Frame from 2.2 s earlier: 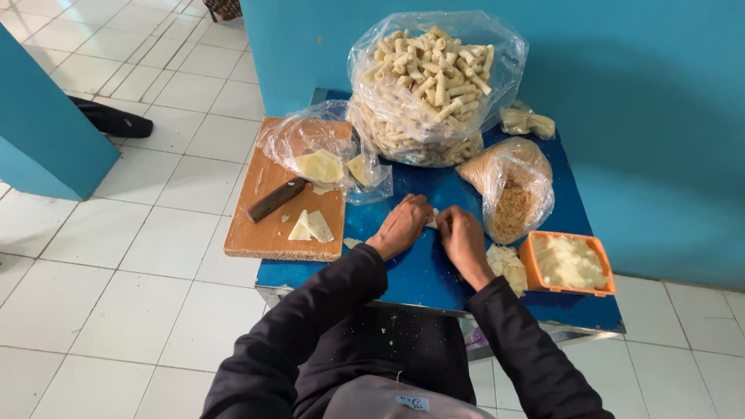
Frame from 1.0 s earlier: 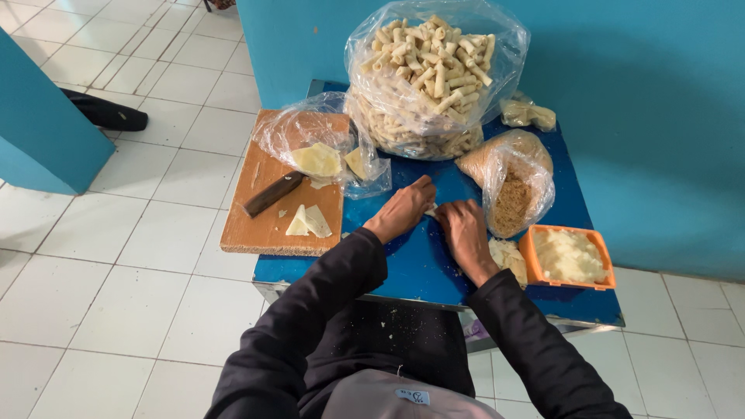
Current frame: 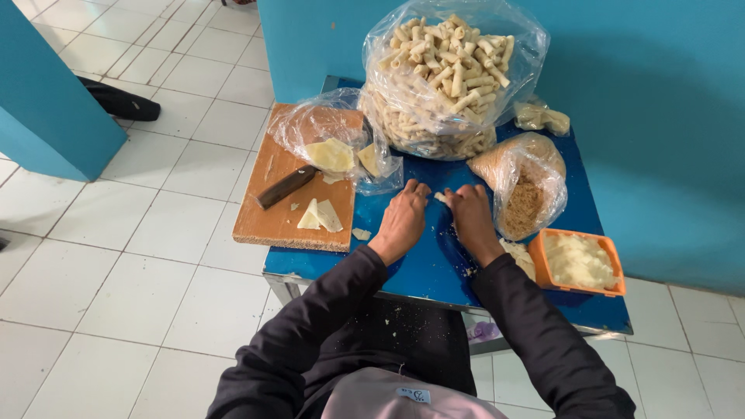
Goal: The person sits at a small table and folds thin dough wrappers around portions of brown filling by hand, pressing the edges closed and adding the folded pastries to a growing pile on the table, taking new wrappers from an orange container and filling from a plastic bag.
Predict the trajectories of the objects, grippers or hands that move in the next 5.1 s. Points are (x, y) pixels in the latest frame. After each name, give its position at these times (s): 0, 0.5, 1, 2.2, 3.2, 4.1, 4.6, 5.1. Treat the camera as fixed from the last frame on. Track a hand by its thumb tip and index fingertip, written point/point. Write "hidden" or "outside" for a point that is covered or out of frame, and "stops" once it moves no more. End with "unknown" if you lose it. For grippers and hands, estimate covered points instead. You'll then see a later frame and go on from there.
stack of thin dough wrappers: (329, 155) (329, 155) (329, 155) (339, 139) (453, 256) (443, 238) (441, 237) (432, 247)
left hand: (420, 203)/(426, 191) (442, 201)/(445, 202) (435, 203)/(435, 213) (449, 271)/(453, 233) (426, 247)/(407, 208) (429, 221)/(439, 231) (441, 253)/(443, 234) (429, 237)/(431, 234)
right hand: (449, 201)/(447, 193) (453, 215)/(455, 207) (458, 205)/(462, 197) (337, 127)/(341, 117) (455, 268)/(452, 253) (446, 250)/(445, 229) (447, 249)/(448, 232) (459, 230)/(456, 230)

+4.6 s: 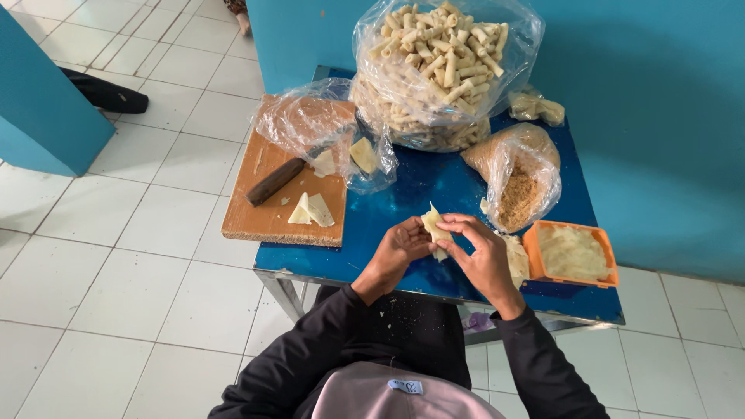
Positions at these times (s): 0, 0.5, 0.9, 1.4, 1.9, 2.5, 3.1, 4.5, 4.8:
stack of thin dough wrappers: (435, 229) (426, 240) (410, 244) (427, 229) (429, 225) (429, 237) (413, 237) (412, 244) (394, 238)
left hand: (435, 245)/(437, 226) (423, 230)/(425, 226) (396, 225)/(402, 230) (420, 238)/(414, 206) (430, 249)/(418, 215) (434, 247)/(421, 237) (397, 231)/(397, 234) (395, 229)/(392, 236) (372, 224)/(377, 230)
right hand: (441, 242)/(442, 225) (454, 222)/(450, 222) (453, 218)/(453, 208) (444, 229)/(447, 218) (432, 244)/(435, 232) (436, 246)/(434, 245) (476, 228)/(474, 226) (450, 234)/(449, 232) (468, 227)/(470, 223)

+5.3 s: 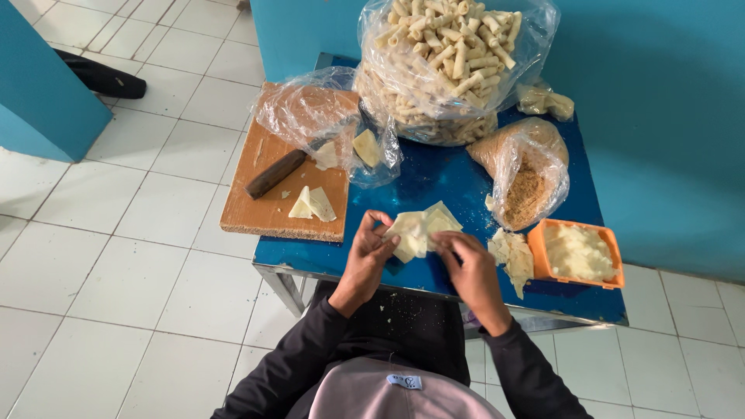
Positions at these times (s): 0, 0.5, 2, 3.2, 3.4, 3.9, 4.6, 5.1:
stack of thin dough wrappers: (410, 234) (426, 244) (445, 259) (440, 253) (438, 253) (434, 257) (434, 257) (410, 254)
left hand: (400, 237)/(391, 223) (421, 254)/(420, 231) (448, 270)/(448, 253) (438, 256)/(437, 257) (433, 253)/(434, 258) (435, 259)/(438, 261) (433, 259)/(435, 259) (417, 249)/(427, 242)
right hand: (442, 243)/(439, 233) (453, 226)/(451, 228) (454, 257)/(463, 258) (463, 246)/(458, 234) (451, 257)/(462, 243) (444, 263)/(451, 256) (457, 255)/(454, 246) (461, 248)/(460, 246)

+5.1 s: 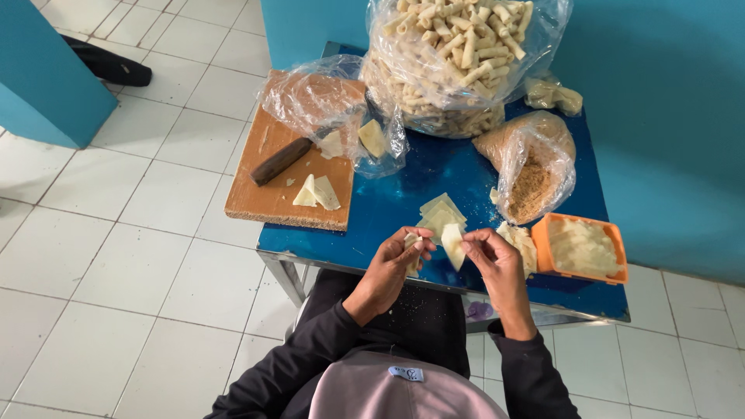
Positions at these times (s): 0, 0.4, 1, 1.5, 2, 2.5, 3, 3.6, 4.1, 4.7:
stack of thin dough wrappers: (413, 247) (409, 243) (406, 228) (417, 233) (422, 237) (421, 238) (431, 228) (435, 227) (434, 224) (415, 223)
thin dough wrapper: (453, 244) (462, 240) (365, 123) (374, 138) stops
left hand: (420, 242)/(430, 235) (401, 235)/(413, 217) (391, 216)/(404, 192) (406, 219)/(415, 185) (414, 222)/(417, 185) (414, 222)/(424, 189) (425, 223)/(436, 217) (417, 216)/(416, 216) (414, 211)/(410, 214) (402, 209)/(407, 222)
right hand: (464, 242)/(463, 240) (481, 231)/(478, 231) (400, 119)/(397, 106) (427, 227)/(433, 222) (432, 223)/(437, 218) (427, 230)/(428, 217) (441, 228)/(445, 223) (459, 226)/(461, 225) (475, 224)/(473, 220) (462, 211)/(457, 199)

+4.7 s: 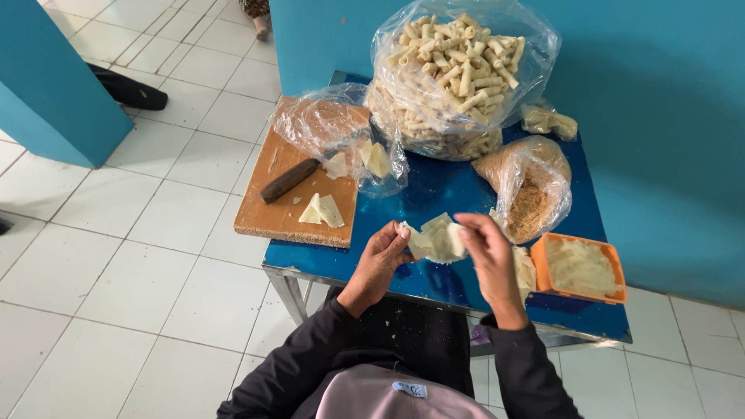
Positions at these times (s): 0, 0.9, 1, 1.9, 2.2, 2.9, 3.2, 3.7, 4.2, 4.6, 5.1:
left hand: (404, 228)/(409, 241) (391, 194)/(394, 194) (406, 215)/(406, 214) (420, 246)/(425, 233) (430, 266)/(433, 243) (432, 267)/(434, 248) (432, 264)/(434, 247) (430, 262)/(431, 246) (427, 260)/(429, 246) (427, 252)/(428, 240) (427, 256)/(416, 241)
right hand: (463, 231)/(458, 220) (510, 186)/(503, 184) (544, 201)/(531, 198) (531, 265)/(554, 256) (469, 253)/(451, 234) (476, 245)/(440, 221) (487, 232)/(454, 208) (579, 342)/(575, 283) (573, 333)/(557, 289) (528, 213)/(515, 212) (521, 220)/(520, 230)

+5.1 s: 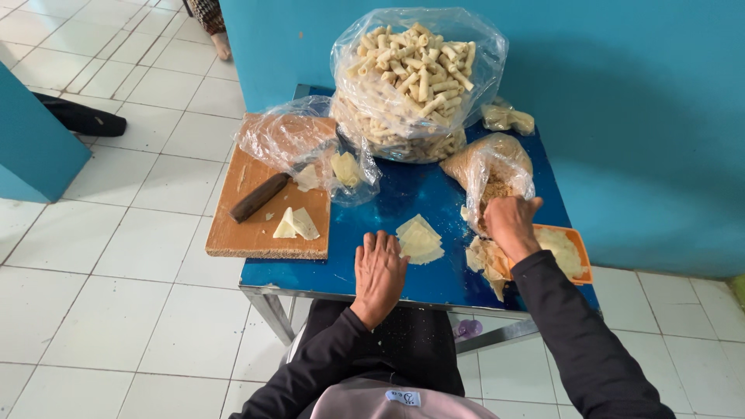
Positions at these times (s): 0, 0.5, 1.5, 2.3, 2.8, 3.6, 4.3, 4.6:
dough wrapper rolled into a pastry: (420, 243) (419, 246) (423, 245) (417, 246) (417, 248) (415, 244) (426, 216) (456, 188)
left hand: (406, 259)/(394, 245) (414, 253)/(408, 249) (406, 253)/(409, 248) (402, 244)/(409, 238) (410, 247)/(409, 246) (399, 264)/(408, 246) stops
right hand: (493, 215)/(493, 224) (420, 253)/(418, 248) (444, 269)/(439, 252) (422, 244)/(426, 239) (419, 254)/(422, 245) (434, 254)/(419, 233) (427, 220)/(430, 190) (467, 184)/(460, 160)

